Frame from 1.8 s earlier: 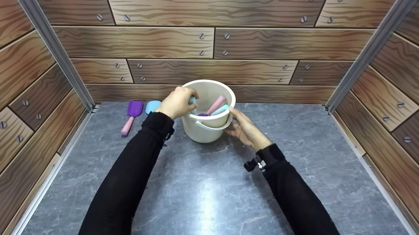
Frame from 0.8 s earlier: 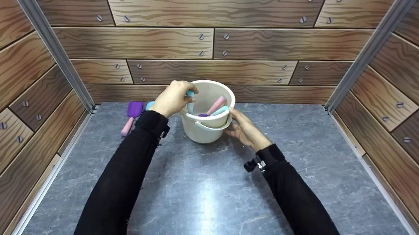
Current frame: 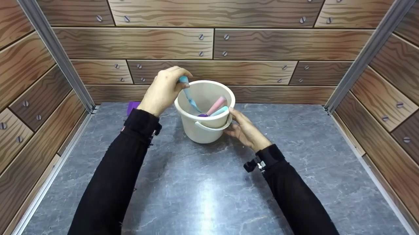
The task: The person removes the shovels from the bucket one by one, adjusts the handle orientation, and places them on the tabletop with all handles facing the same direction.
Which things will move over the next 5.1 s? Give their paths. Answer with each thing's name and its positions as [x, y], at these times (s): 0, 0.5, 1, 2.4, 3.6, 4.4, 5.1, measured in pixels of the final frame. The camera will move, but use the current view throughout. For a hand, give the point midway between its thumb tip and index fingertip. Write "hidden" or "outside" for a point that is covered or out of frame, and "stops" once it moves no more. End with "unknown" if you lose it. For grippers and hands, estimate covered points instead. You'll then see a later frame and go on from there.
light blue toy shovel with teal handle: [188, 95] [182, 86] [169, 82] [141, 114] [134, 142] [133, 149] [136, 154]
left hand: [197, 86] [187, 79] [174, 78] [146, 116] [140, 145] [133, 160] [138, 169]

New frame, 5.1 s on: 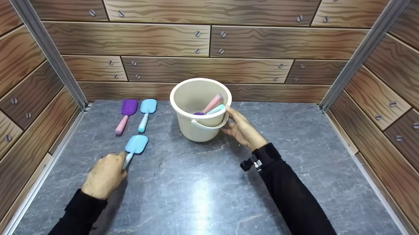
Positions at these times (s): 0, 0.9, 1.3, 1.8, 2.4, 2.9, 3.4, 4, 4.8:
left hand: [133, 168] [140, 161] [152, 143] [167, 122] [181, 109] [186, 109] stops
right hand: [232, 112] [232, 112] [231, 112] [231, 112] [231, 112] [231, 112] [235, 107] [222, 96] [218, 111]

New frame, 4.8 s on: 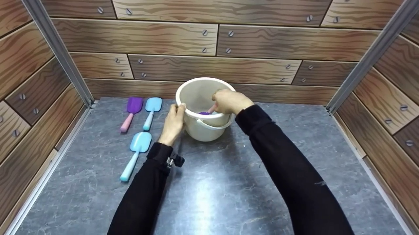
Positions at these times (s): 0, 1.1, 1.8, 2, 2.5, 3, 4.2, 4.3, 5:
purple toy shovel with pink handle: [211, 110] [211, 112] [210, 107] [211, 105] [212, 100] [215, 96] [228, 82] [229, 81] [237, 81]
right hand: [223, 111] [220, 116] [219, 104] [220, 102] [225, 96] [231, 92] [250, 83] [250, 83] [258, 86]

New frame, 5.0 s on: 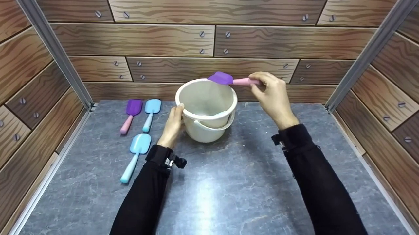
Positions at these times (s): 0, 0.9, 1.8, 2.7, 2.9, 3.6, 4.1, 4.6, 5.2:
purple toy shovel with pink handle: [235, 82] [248, 89] [257, 104] [261, 111] [261, 112] [256, 116] [251, 118] [249, 118] [247, 114]
right hand: [255, 85] [271, 93] [277, 106] [276, 112] [275, 113] [267, 121] [259, 124] [257, 130] [255, 118]

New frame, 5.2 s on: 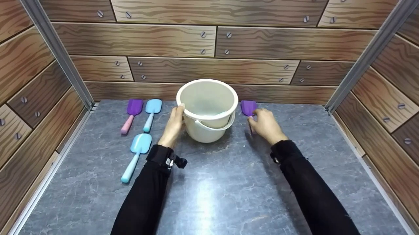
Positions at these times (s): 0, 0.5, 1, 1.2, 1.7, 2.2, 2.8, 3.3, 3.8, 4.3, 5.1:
light blue toy shovel with teal handle: hidden hidden hidden hidden hidden hidden hidden [204, 115] [207, 115] [210, 110] [210, 105]
right hand: [256, 119] [254, 102] [239, 95] [231, 97] [215, 106] [209, 117] [214, 118] [213, 116] [216, 120] [217, 110] [219, 105]

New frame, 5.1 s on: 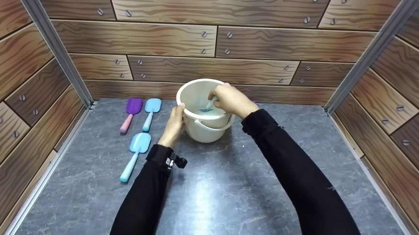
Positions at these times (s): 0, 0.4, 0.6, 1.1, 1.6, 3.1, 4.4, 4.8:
light blue toy shovel with teal handle: [210, 105] [211, 103] [212, 101] [214, 98] [219, 92] [243, 81] [261, 94] [264, 97]
right hand: [219, 105] [220, 103] [221, 102] [226, 99] [231, 95] [256, 85] [272, 98] [275, 101]

